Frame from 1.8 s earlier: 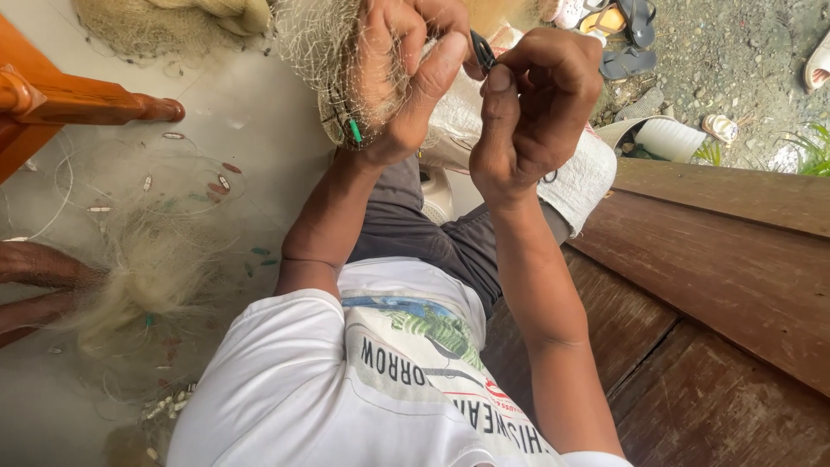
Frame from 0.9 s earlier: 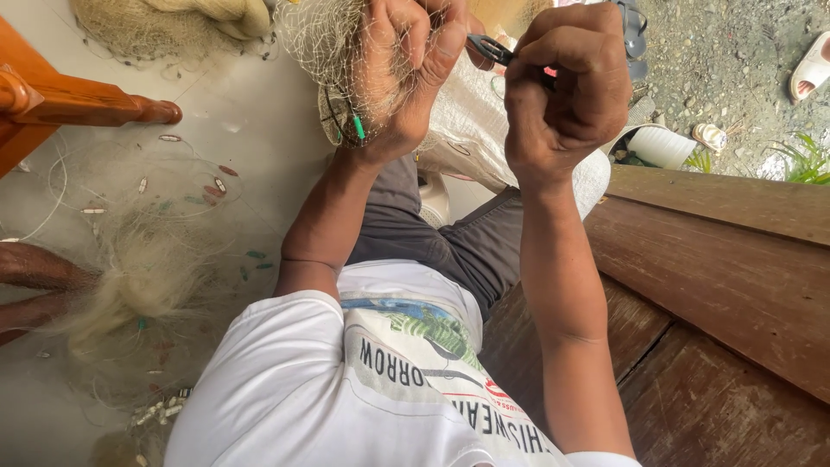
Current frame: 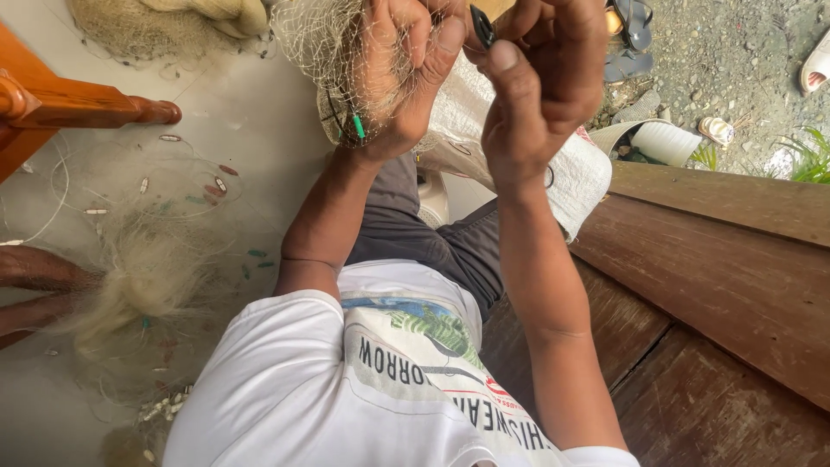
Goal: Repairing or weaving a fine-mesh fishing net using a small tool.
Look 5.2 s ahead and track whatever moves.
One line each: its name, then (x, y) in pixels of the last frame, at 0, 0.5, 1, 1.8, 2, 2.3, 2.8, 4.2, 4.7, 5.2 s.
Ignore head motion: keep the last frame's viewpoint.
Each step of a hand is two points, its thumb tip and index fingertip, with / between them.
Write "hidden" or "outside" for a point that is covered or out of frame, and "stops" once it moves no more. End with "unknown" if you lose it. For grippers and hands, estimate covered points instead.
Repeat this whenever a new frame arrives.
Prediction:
black netting needle: (485, 31) hidden hidden (729, 31) (628, 72) (534, 106) (540, 127) hidden (564, 40) (530, 53)
fine-mesh fishing net: (337, 52) (331, 57) (335, 53) (327, 40) (332, 36) (337, 35) (346, 37) (344, 58) stops
left hand: (457, 33)/(435, 37) (450, 32)/(427, 41) (443, 42)/(425, 40) (446, 31)/outside (441, 22)/(450, 8) (428, 21)/(462, 29) (441, 28)/(436, 6) (455, 76)/(428, 54) (449, 85)/(428, 62) (448, 84)/(435, 68)
right hand: (498, 50)/outside (482, 17)/outside (444, 13)/(465, 14) (730, 70)/(772, 2) (583, 79)/(616, 28) (493, 106)/(501, 87) (509, 135)/(502, 125) (603, 138)/(596, 95) (521, 39)/(524, 32) (521, 67)/(506, 80)

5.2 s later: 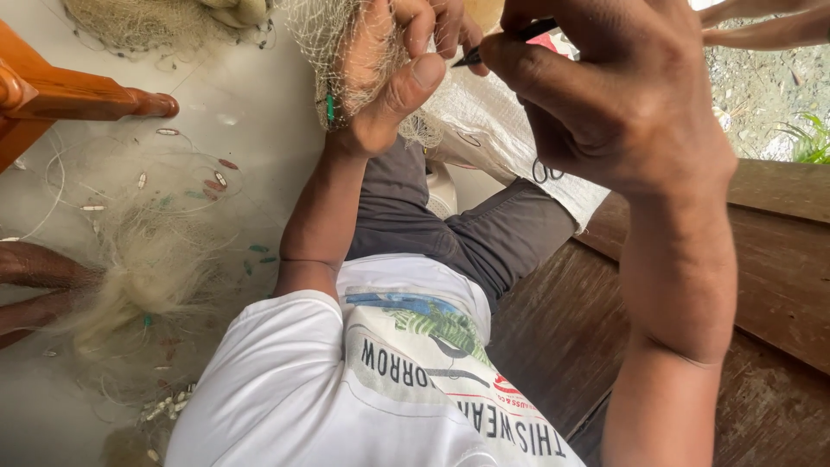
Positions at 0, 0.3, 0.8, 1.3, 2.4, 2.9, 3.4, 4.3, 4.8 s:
black netting needle: (521, 35) (459, 93) (423, 130) hidden hidden hidden (530, 50) (501, 140) (490, 175)
fine-mesh fishing net: (332, 44) (331, 41) (328, 47) (334, 37) (319, 36) (317, 27) (327, 28) (369, 18) (389, 16)
left hand: (437, 70)/(422, 54) (421, 90)/(424, 63) (437, 90)/(419, 81) (409, 101)/(398, 62) (454, 60)/(404, 46) (450, 60)/(401, 48) (454, 63)/(411, 49) (465, 83)/(449, 81) (475, 82)/(457, 81)
right hand: (513, 51)/(497, 64) (483, 82)/(470, 89) (407, 108)/(426, 127) (354, 302)/(350, 302) (475, 266)/(468, 235) (552, 117)/(564, 82) (517, 59)/(499, 41) (471, 285)/(475, 278) (468, 179)/(467, 143)

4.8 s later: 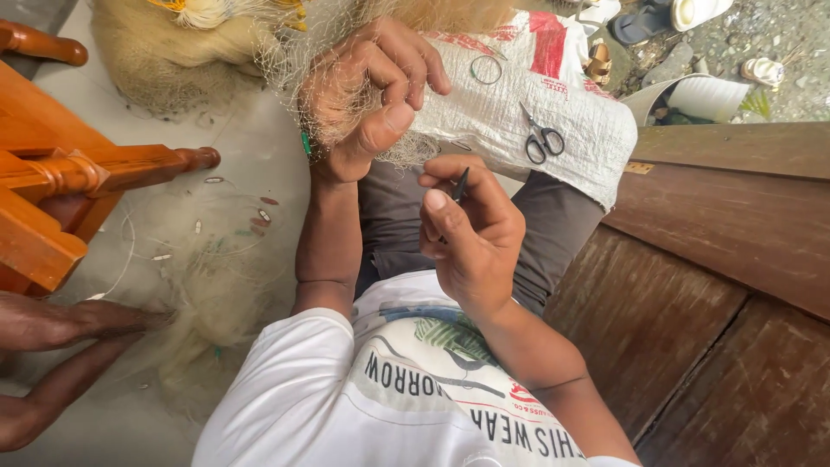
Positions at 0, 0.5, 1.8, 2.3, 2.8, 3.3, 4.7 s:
black netting needle: (458, 192) (432, 203) hidden (492, 160) (481, 192) hidden hidden
fine-mesh fishing net: (309, 71) (313, 79) (316, 87) (313, 85) (304, 78) (313, 81) (320, 88)
left hand: (408, 111)/(393, 113) (402, 117)/(390, 111) (399, 114)/(389, 111) (397, 116)/(385, 106) (378, 102)/(374, 98) (394, 102)/(384, 92) (407, 105)/(375, 84)
right hand: (434, 200)/(432, 164) (403, 209)/(399, 187) (446, 79)/(457, 78) (443, 113)/(475, 104) (442, 163)/(454, 155) (422, 171)/(422, 158) (407, 191)/(405, 179)

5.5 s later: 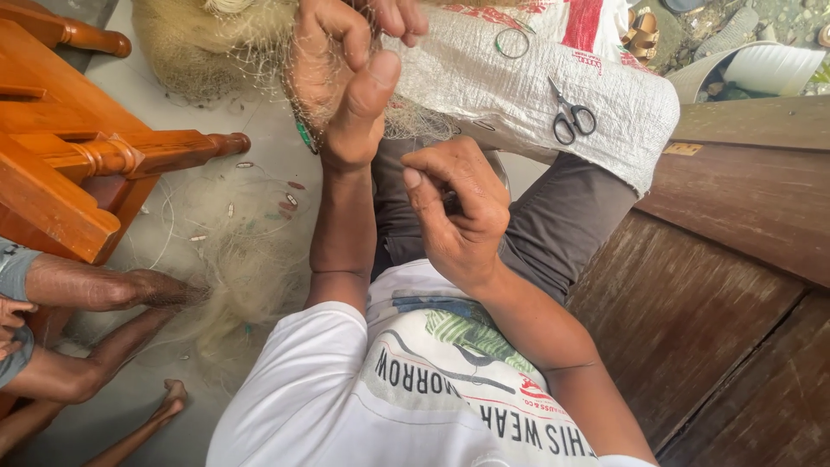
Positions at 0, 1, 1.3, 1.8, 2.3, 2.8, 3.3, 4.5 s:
black netting needle: hidden hidden hidden (491, 38) (494, 58) (494, 77) (487, 79) (484, 45)
fine-mesh fishing net: (293, 62) (286, 76) (273, 79) (250, 77) (262, 63) (266, 68) (260, 69) (261, 73)
left hand: (391, 68)/(360, 60) (409, 59)/(360, 68) (397, 63)/(349, 75) (371, 65)/(326, 71) (373, 85)/(340, 72) (390, 96)/(349, 84) (382, 84)/(339, 74) (369, 94)/(325, 52)
right hand: (409, 175)/(406, 162) (405, 188)/(396, 181) (446, 163)/(443, 129) (432, 50)/(438, 45) (440, 58)/(443, 48) (441, 69)/(446, 64) (435, 72)/(440, 67) (427, 55)/(428, 44)

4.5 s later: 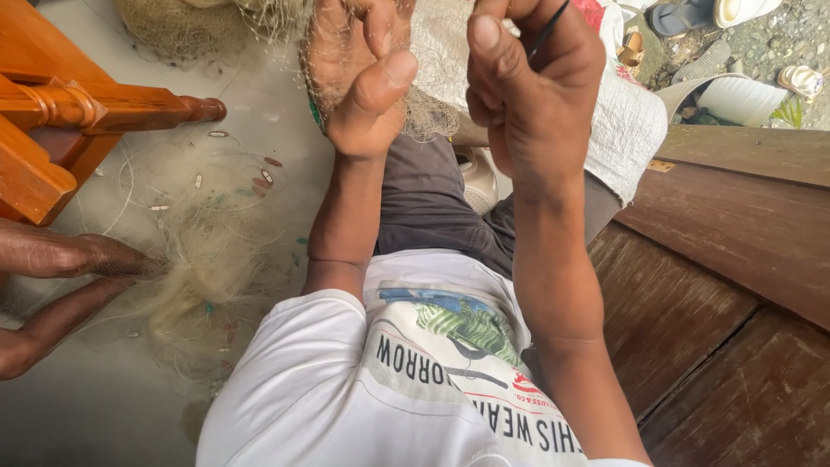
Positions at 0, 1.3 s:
fine-mesh fishing net: (298, 31) (318, 48)
left hand: (406, 70)/(374, 17) (421, 86)/(402, 63)
right hand: (486, 34)/(484, 23) (435, 182)/(429, 160)

